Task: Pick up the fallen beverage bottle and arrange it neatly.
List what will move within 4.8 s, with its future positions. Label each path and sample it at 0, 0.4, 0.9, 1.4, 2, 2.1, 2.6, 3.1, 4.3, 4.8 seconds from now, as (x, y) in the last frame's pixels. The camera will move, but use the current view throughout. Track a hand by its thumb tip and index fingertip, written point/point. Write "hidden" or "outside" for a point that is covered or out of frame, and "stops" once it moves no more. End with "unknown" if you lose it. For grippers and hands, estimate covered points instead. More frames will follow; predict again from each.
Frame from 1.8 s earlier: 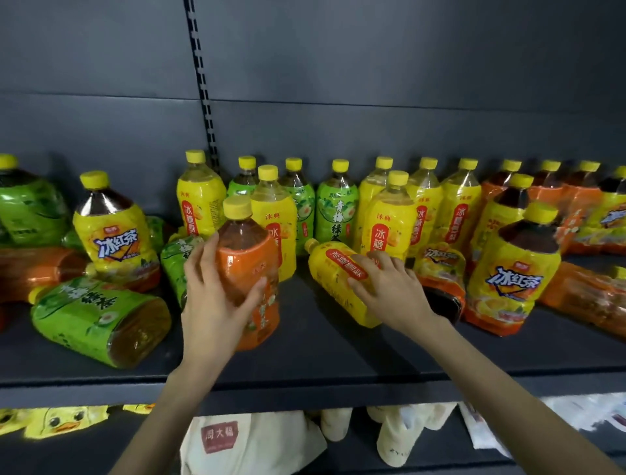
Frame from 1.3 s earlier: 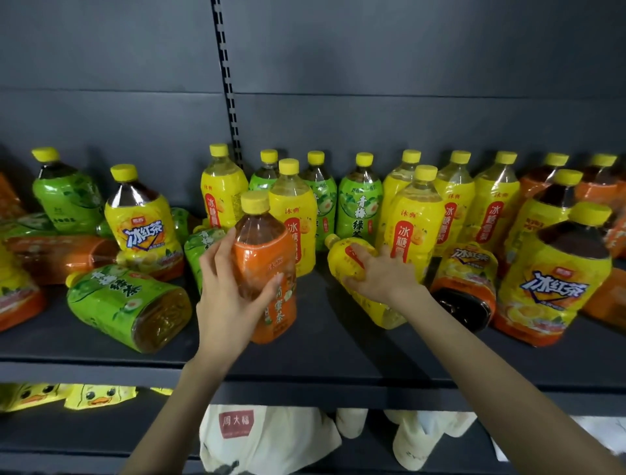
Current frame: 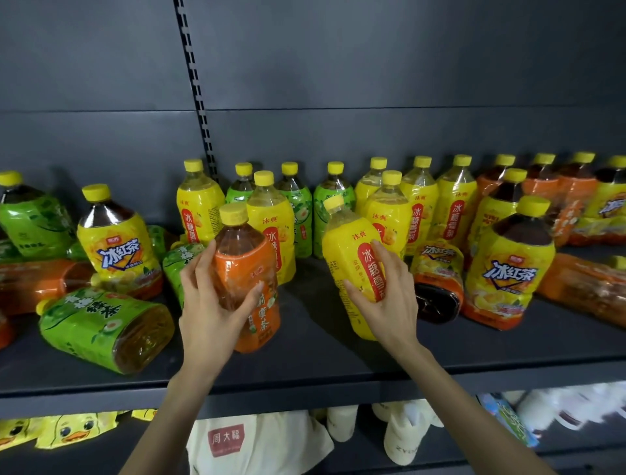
yellow pear drink bottle: (356, 272) (360, 275) (366, 278) (371, 279) (345, 264) (341, 261) stops
yellow-label iced tea bottle: (436, 279) (436, 279) (436, 279) (434, 276) (430, 298) (429, 306) (428, 316) (433, 314) (435, 275) (431, 267)
left hand: (261, 285)/(211, 240) (263, 283)/(211, 240) (264, 281)/(211, 241) (396, 286)/(345, 225) (367, 271)/(322, 216) (360, 267)/(316, 214) (357, 267)/(313, 214) (356, 268)/(312, 214) (358, 268)/(313, 214) (355, 270)/(311, 220)
right hand: (346, 281)/(376, 238) (349, 290)/(390, 242) (344, 301)/(399, 257) (417, 288)/(427, 264) (419, 321)/(415, 298) (421, 328)/(414, 306) (393, 277)/(423, 258) (401, 285)/(423, 258) (415, 280)/(455, 251) (420, 287)/(463, 244)

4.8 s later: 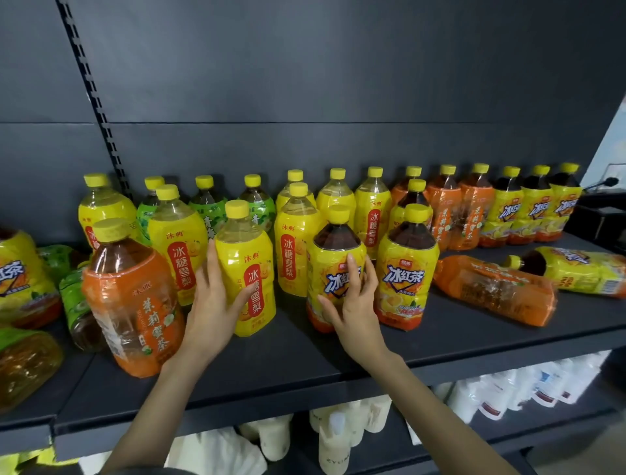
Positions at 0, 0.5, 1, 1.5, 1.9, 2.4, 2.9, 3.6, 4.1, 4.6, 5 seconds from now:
yellow-label iced tea bottle: (577, 270) (577, 270) (577, 270) (577, 270) (577, 270) (575, 269) (563, 273) (568, 271) (593, 248) stops
left hand: (254, 281)/(204, 233) (221, 394)/(211, 355) (342, 454)/(317, 399) (496, 386)/(459, 347) (542, 329)/(507, 302) (513, 276)/(454, 257) (505, 260)/(434, 267) (494, 264)/(445, 261) (499, 263)/(446, 256) (503, 263)/(453, 255) (512, 262)/(462, 248)
right hand: (320, 294)/(352, 251) (425, 343)/(430, 308) (620, 472)/(619, 418) outside outside (574, 277)/(564, 244) (561, 278)/(534, 241) (561, 271)/(545, 233) (611, 238)/(622, 214) (591, 261)/(594, 230) (542, 284)/(523, 260)

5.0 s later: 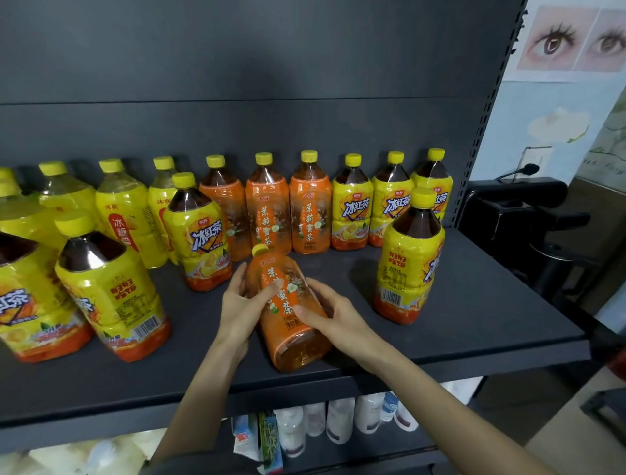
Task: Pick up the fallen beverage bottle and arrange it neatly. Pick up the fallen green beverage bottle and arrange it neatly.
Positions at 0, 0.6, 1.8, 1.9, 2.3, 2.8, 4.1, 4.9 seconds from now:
orange jasmine tea bottle: (286, 309) (301, 276) (290, 269) (290, 269) (290, 269) hidden hidden hidden
left hand: (282, 279)/(246, 258) (319, 291)/(289, 225) outside outside outside outside outside outside
right hand: (293, 310)/(297, 277) (300, 319)/(333, 253) (245, 358)/(251, 310) (205, 371)/(227, 324) (7, 450)/(73, 387) outside outside outside

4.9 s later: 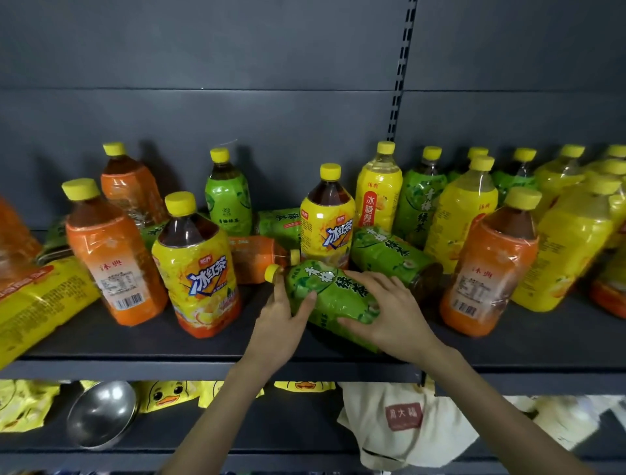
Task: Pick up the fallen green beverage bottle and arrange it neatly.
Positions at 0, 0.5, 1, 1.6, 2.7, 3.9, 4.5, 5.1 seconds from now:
green tea bottle: (331, 302) (340, 293) (320, 278) (307, 273) (306, 273) (347, 273) (359, 262) (355, 251)
green tea bottle: (393, 260) (393, 260) (393, 260) (378, 256) (389, 252) (415, 232) stops
yellow-label iced tea bottle: (197, 271) (197, 271) (197, 271) (197, 271) (197, 271) (197, 271) (203, 271) (176, 277)
left hand: (316, 290)/(283, 264) (345, 268)/(303, 254) (343, 276)/(299, 222) (318, 276)/(287, 215) (319, 278)/(287, 216) (342, 277)/(322, 229) (223, 275)/(164, 223) (189, 284)/(125, 227)
right hand: (338, 318)/(344, 267) (351, 317)/(368, 270) (315, 328)/(349, 270) (377, 264)/(376, 242) (378, 252)/(392, 210) (384, 252)/(408, 217) (339, 270)/(387, 218) (246, 283)/(263, 233)

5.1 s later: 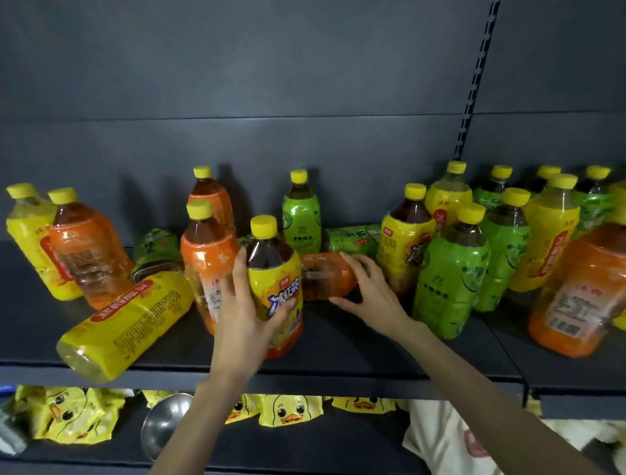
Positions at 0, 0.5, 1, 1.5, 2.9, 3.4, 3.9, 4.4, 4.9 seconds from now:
yellow-label iced tea bottle: (273, 291) (267, 286) (268, 285) (268, 285) (269, 284) (268, 280) stops
orange jasmine tea bottle: (326, 275) (323, 278) (324, 282) (321, 262) (271, 223) stops
green tea bottle: (352, 240) (352, 240) (352, 240) (352, 240) (352, 240) (353, 243) (354, 250) (352, 263) (351, 270)
right hand: (330, 298)/(344, 250) (332, 305)/(330, 250) (347, 297)/(358, 276) (351, 255)/(359, 245) (276, 203)/(271, 186) (321, 246)/(332, 224) (328, 261)/(338, 232) (333, 246)/(375, 232) (331, 256)/(362, 236)

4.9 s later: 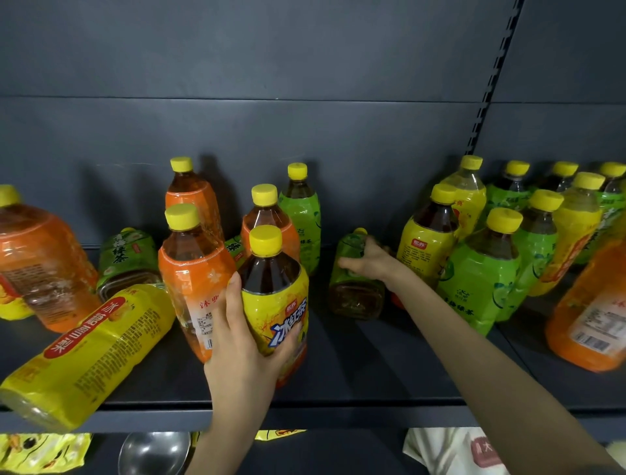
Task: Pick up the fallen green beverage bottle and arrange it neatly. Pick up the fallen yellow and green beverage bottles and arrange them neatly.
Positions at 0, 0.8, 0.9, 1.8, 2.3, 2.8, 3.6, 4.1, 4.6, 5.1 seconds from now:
yellow-label iced tea bottle: (274, 304) (271, 305) (272, 305) (274, 308) (271, 310) (278, 311) (377, 275) stops
green tea bottle: (356, 276) (356, 273) (357, 269) (360, 257) (357, 233) (350, 230) stops
orange jasmine tea bottle: (197, 281) (197, 281) (197, 281) (197, 281) (197, 281) (199, 288) (230, 293) (227, 304) (213, 297) (252, 305)
yellow pear drink bottle: (90, 355) (90, 355) (90, 355) (90, 355) (90, 355) (90, 355) (90, 355) (86, 359) (113, 348) (117, 348)
left hand: (303, 327)/(241, 266) (303, 329)/(245, 268) (303, 329)/(245, 268) (301, 332)/(237, 269) (288, 354)/(234, 310) (230, 342)/(165, 293) (263, 339)/(194, 285) (168, 347)/(152, 314) (133, 345)/(105, 295) (145, 337)/(112, 291)
right hand: (335, 262)/(366, 237) (339, 266)/(370, 224) (341, 271)/(371, 224) (339, 283)/(374, 243) (352, 274)/(359, 233) (253, 347)/(308, 261) (364, 292)/(418, 248) (278, 322)/(303, 268) (197, 320)/(248, 266) (233, 321)/(288, 277)

